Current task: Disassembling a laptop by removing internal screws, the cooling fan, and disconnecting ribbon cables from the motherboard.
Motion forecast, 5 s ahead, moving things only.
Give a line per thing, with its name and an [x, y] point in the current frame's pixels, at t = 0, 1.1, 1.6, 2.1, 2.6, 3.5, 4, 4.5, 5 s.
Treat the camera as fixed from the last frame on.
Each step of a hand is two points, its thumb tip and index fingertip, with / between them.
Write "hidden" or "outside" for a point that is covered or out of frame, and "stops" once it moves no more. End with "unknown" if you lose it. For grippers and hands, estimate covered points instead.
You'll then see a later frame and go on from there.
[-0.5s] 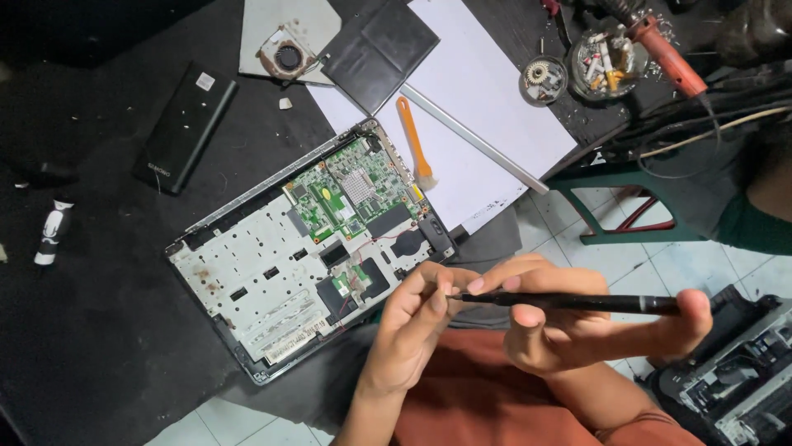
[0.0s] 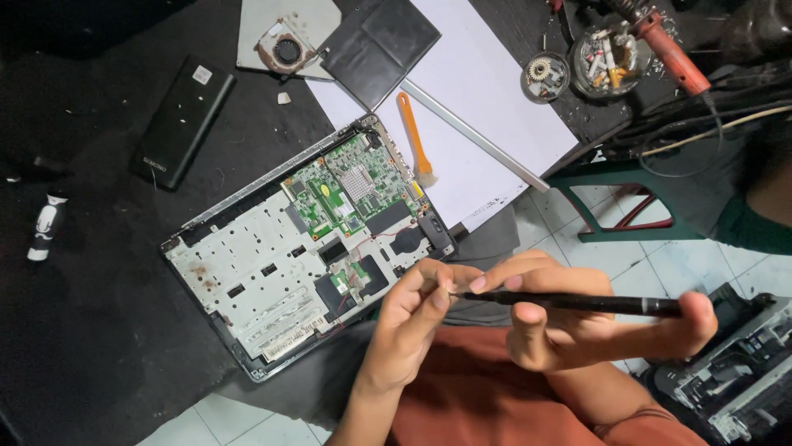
black precision screwdriver: [574, 302] [533, 274] [524, 212] [463, 197] [449, 203] [447, 201] [450, 204] [449, 208] [446, 209]
tiny silver screw: [453, 292] [435, 269] [446, 220] [421, 211] hidden hidden hidden hidden hidden
left hand: [445, 292]/[450, 292] [426, 266]/[428, 272] [392, 249]/[403, 238] [441, 259]/[408, 198] stops
right hand: [529, 306]/[522, 286] [481, 276]/[488, 264] [478, 216]/[566, 197] [447, 207]/[489, 180] [427, 221]/[470, 191] [433, 227]/[468, 188] [436, 220]/[470, 198] [432, 215]/[471, 207] [441, 215]/[464, 204]

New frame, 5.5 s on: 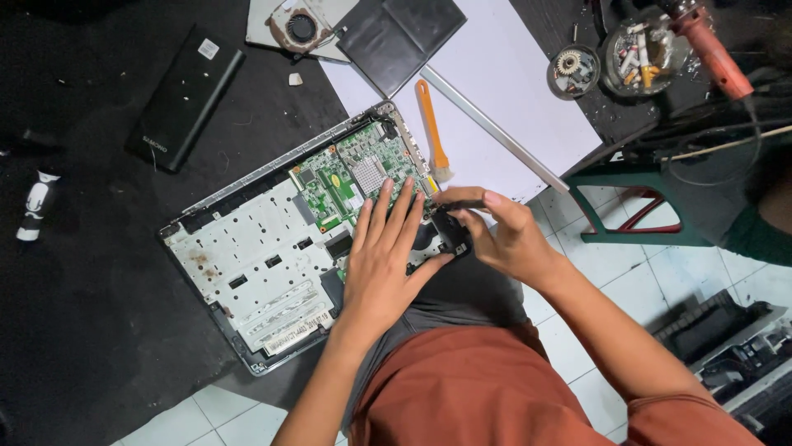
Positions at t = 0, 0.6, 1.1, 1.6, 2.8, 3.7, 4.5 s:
black precision screwdriver: [465, 204] [468, 206] [550, 186] [580, 227] [423, 363] [379, 312] [303, 347]
tiny silver screw: hidden hidden hidden hidden [337, 321] [283, 331] [273, 371]
left hand: [450, 255]/[425, 193] [452, 255]/[425, 192] [408, 239]/[407, 188] [198, 81]/[185, 74] [320, 324]/[337, 316] [248, 350]/[297, 277] [295, 351]/[228, 311]
right hand: [461, 215]/[486, 196] [453, 211]/[491, 204] [511, 189]/[606, 162] [543, 234]/[626, 196] [363, 384]/[351, 353] [320, 347]/[343, 305] [314, 346]/[298, 349]

